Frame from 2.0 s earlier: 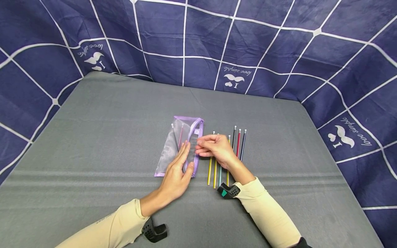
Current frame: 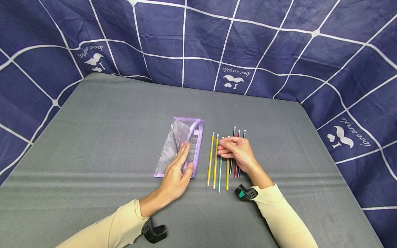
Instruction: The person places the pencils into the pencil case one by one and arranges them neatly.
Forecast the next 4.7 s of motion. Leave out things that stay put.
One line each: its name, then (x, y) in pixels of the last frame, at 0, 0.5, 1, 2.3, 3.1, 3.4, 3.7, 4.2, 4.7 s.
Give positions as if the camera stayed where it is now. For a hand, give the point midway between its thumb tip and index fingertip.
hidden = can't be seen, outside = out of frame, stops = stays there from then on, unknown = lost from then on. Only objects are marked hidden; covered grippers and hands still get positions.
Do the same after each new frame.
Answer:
dark blue pencil: (241, 154) (241, 154) (241, 154) (241, 153) (243, 153) (244, 153) (241, 152) (233, 147) (227, 145)
right hand: (218, 143) (230, 139) (242, 138) (242, 147) (244, 147) (245, 147) (243, 145) (237, 141) (231, 138)

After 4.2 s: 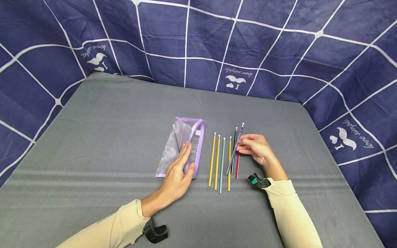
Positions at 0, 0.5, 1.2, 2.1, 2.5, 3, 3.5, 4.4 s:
dark blue pencil: (235, 148) (228, 145) (219, 143) (203, 143) (197, 145) (191, 144) stops
right hand: (239, 142) (233, 139) (223, 137) (204, 141) (198, 144) (191, 143) (192, 142) (197, 139)

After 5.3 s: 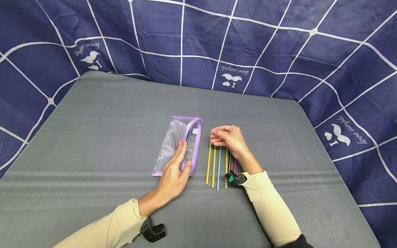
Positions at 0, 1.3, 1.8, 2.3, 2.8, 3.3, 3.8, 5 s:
red pencil: (236, 152) (236, 152) (236, 152) (236, 152) (235, 152) (237, 152) (238, 150) (224, 144)
right hand: (210, 132) (228, 131) (234, 137) (234, 142) (234, 143) (236, 143) (237, 141) (225, 134)

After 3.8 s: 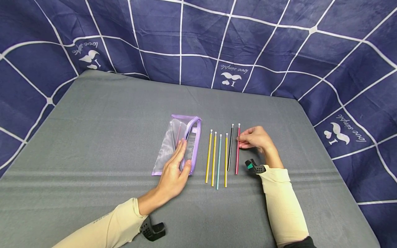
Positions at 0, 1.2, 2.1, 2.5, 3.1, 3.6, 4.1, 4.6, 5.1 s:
red pencil: (238, 149) (223, 143) (208, 140) (200, 141) (188, 143) stops
right hand: (236, 140) (225, 133) (211, 132) (200, 136) (188, 140) (192, 137) (193, 136) (197, 136) (203, 135)

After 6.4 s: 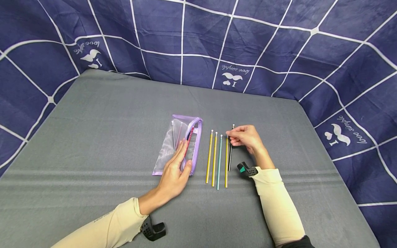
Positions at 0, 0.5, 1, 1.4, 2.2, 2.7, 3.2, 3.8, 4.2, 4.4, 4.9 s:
black pencil: (231, 147) (231, 147) (231, 147) (232, 148) (233, 147) (234, 145) (230, 141) (215, 140) (207, 141) (206, 140) (201, 142)
right hand: (226, 134) (231, 137) (230, 141) (230, 142) (233, 141) (234, 139) (232, 134) (218, 134) (211, 135) (209, 135) (201, 140)

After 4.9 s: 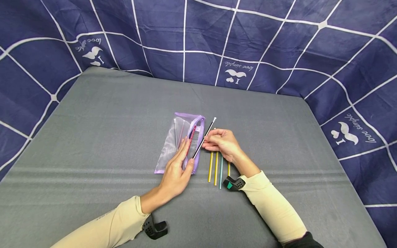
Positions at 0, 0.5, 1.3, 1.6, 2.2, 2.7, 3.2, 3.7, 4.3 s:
black pencil: (203, 141) (196, 143) (191, 144) stops
right hand: (203, 139) (195, 140) (198, 134) (202, 132) (209, 128) (217, 130) (227, 137) (228, 143) (228, 147)

